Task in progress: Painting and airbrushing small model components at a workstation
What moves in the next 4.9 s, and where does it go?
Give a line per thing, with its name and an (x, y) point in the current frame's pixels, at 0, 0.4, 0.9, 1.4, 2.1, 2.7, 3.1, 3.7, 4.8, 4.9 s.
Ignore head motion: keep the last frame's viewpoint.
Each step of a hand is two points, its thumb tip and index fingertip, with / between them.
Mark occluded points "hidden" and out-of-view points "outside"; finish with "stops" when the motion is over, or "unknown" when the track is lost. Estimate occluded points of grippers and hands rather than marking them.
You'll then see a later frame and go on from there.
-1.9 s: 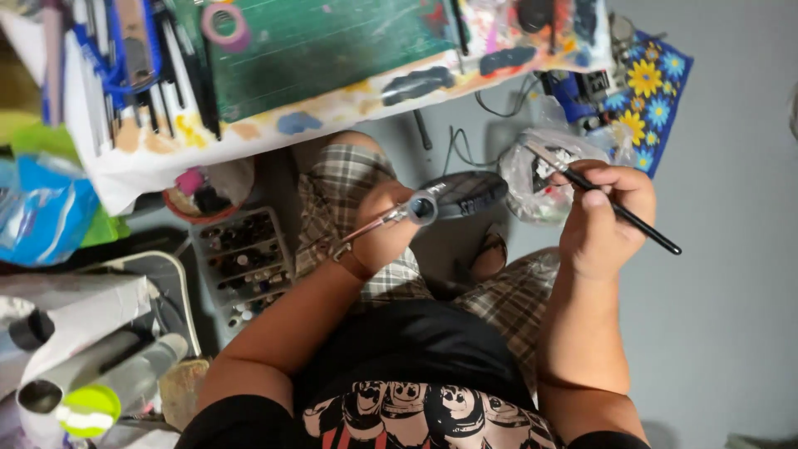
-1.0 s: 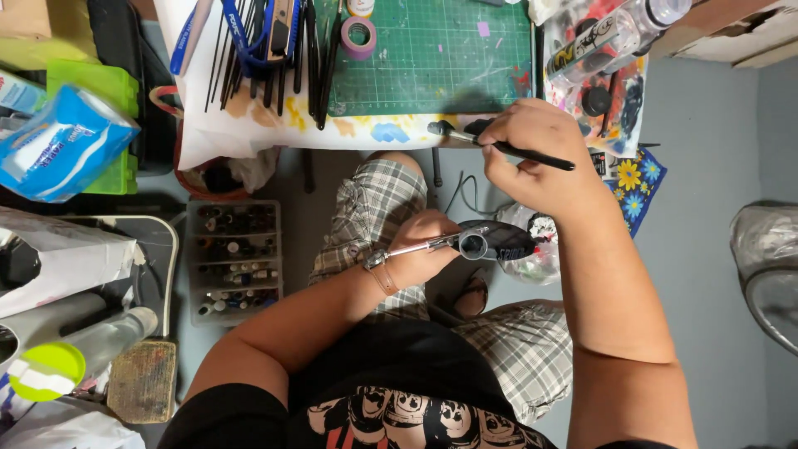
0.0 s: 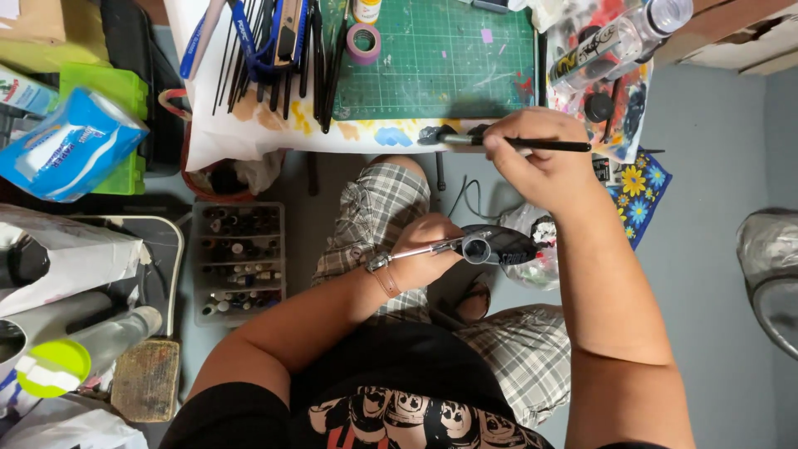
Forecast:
black-handled paintbrush: (516, 142) (523, 134) (466, 151) (472, 149) (428, 155) (394, 139) (405, 134) (386, 151) (721, 219) (721, 219)
right hand: (484, 139)/(487, 147) (495, 128)/(501, 137) (436, 145)/(436, 147) (441, 141)/(444, 145) (395, 154)/(398, 158) (363, 141)/(373, 143) (379, 137)/(382, 139) (363, 156)/(366, 158) (698, 210)/(710, 203) (709, 210)/(713, 199)

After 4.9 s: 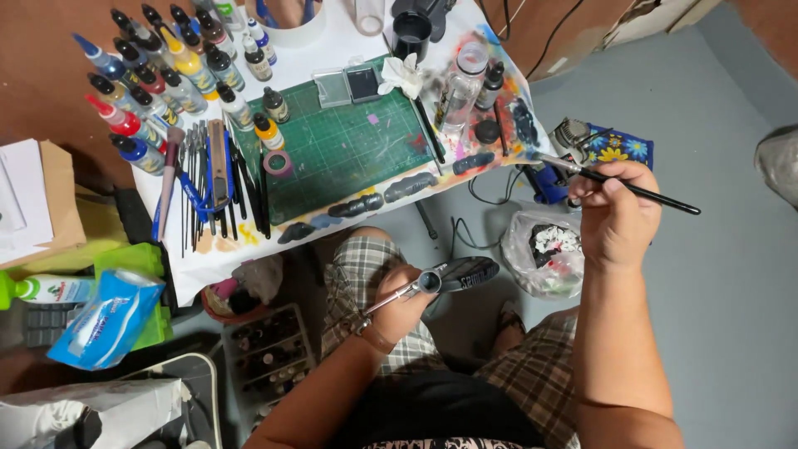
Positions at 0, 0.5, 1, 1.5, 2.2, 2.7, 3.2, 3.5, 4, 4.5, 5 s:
black-handled paintbrush: (620, 186) (570, 32) (481, 14) (477, 16) (472, 20) (479, 17) (542, 2) (692, 228) (638, 374) (603, 340) (592, 341)
silver airbrush: (404, 291) (419, 291) (406, 283) (410, 286) (412, 287) (411, 288) (402, 280) (387, 278) (434, 292) (438, 290) (440, 289)
dark round Spider-Man model base: (466, 273) (470, 273) (450, 262) (456, 265) (459, 266) (459, 266) (458, 261) (455, 257) (508, 271) stops
left hand: (437, 283)/(429, 288) (446, 280)/(440, 289) (425, 274)/(418, 292) (430, 277)/(424, 292) (432, 278)/(434, 285) (434, 279)/(432, 288) (436, 273)/(424, 268) (433, 269)/(415, 278) (475, 281)/(461, 280) (479, 283)/(465, 280) (480, 282)/(467, 282)
right hand: (607, 183)/(604, 172) (569, 33)/(574, 27) (483, 12)/(479, 12) (476, 13)/(472, 17) (469, 11)/(472, 21) (478, 1)/(484, 11) outside/(540, 0) (690, 223)/(704, 232) (613, 363)/(620, 355) (585, 334)/(585, 323) (569, 332)/(570, 323)

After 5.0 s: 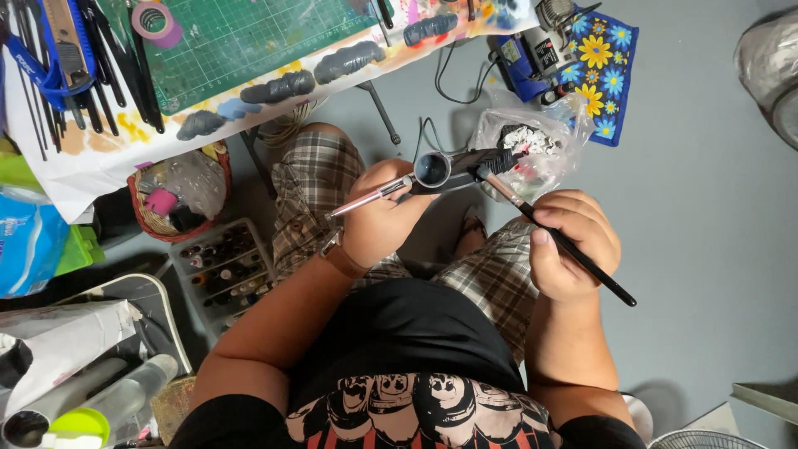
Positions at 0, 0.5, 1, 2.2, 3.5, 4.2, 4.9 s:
black-handled paintbrush: (559, 238) (553, 233) (568, 239) (574, 240) (575, 232) (570, 231) (614, 231)
silver airbrush: (391, 187) (391, 188) (390, 188) (395, 192) (393, 193) (393, 192) (384, 207)
dark round Spider-Man model base: (465, 168) (468, 170) (468, 169) (467, 166) (465, 168) (463, 169) (463, 189)
left hand: (438, 178)/(423, 178) (437, 180)/(423, 179) (436, 183)/(422, 180) (433, 183)/(420, 180) (430, 183)/(419, 180) (431, 183)/(418, 180) (422, 199)/(412, 200)
right hand: (534, 229)/(536, 219) (531, 225)/(532, 215) (543, 231)/(541, 219) (542, 227)/(538, 222) (548, 222)/(542, 213) (542, 218)/(536, 211) (599, 235)/(600, 225)

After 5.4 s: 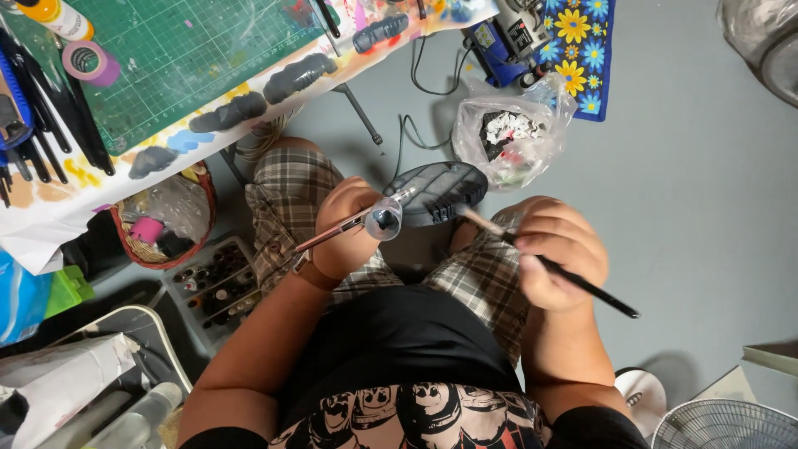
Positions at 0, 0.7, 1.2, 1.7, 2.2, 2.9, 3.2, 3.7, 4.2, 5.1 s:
black-handled paintbrush: (549, 263) (538, 265) (560, 250) (561, 252) (549, 258) (543, 254) (550, 247) (542, 238) (541, 233) (546, 230)
dark round Spider-Man model base: (436, 193) (437, 194) (436, 195) (437, 194) (436, 192) (433, 189) (430, 183) (426, 178) stops
right hand: (522, 256)/(517, 249) (513, 258)/(506, 254) (533, 250)/(527, 238) (533, 249)/(525, 240) (518, 251)/(509, 244) (513, 246)/(505, 242) (523, 239)/(513, 231) (516, 229)/(506, 223) (518, 224)/(510, 219) (522, 223)/(513, 217)

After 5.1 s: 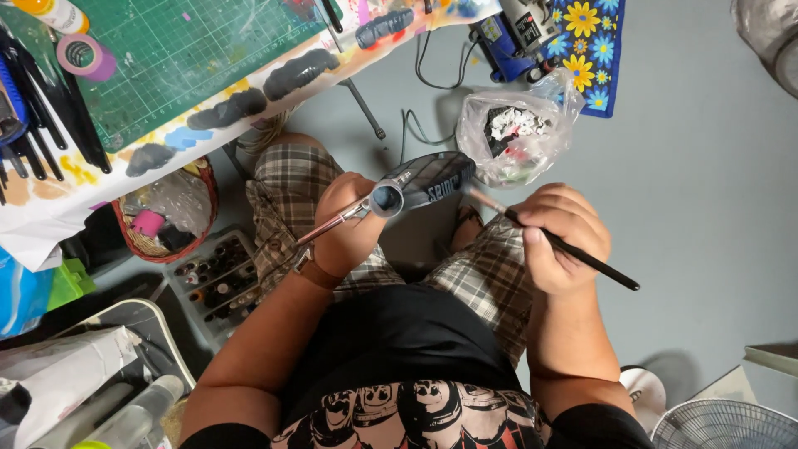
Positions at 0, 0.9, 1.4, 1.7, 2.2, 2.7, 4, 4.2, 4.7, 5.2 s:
black-handled paintbrush: (551, 236) (563, 233) (562, 233) (555, 224) (555, 225) (563, 226) (582, 205) (567, 194) (551, 192) (540, 200)
right hand: (526, 228)/(517, 222) (540, 223)/(531, 215) (537, 221)/(528, 217) (533, 214)/(525, 207) (532, 212)/(524, 211) (538, 212)/(530, 213) (566, 206)/(563, 200) (556, 198)/(558, 190) (547, 198)/(545, 188) (528, 206)/(529, 197)

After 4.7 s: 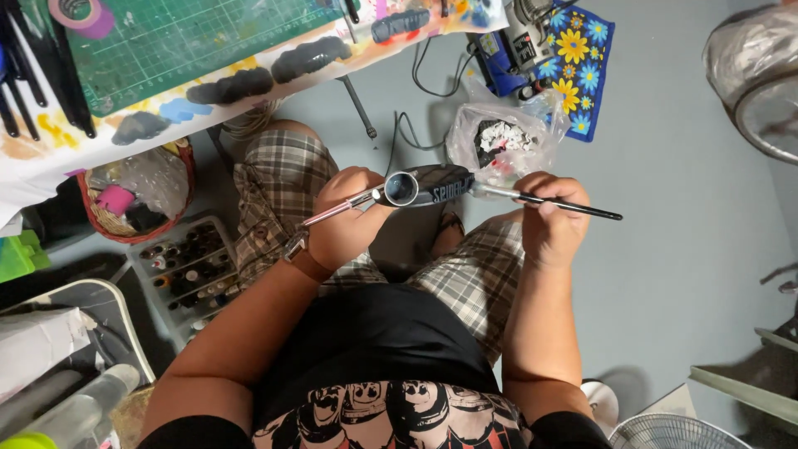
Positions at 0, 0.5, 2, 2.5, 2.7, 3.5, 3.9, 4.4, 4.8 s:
black-handled paintbrush: (545, 202) (534, 209) (540, 220) (533, 231) (544, 233) (547, 211) (563, 210) (557, 207) (535, 206)
right hand: (540, 207)/(539, 197) (523, 214)/(524, 205) (519, 217)/(522, 210) (509, 230)/(511, 223) (524, 228)/(523, 221) (532, 208)/(531, 202) (551, 209)/(548, 203) (543, 205)/(544, 199) (518, 202)/(517, 196)

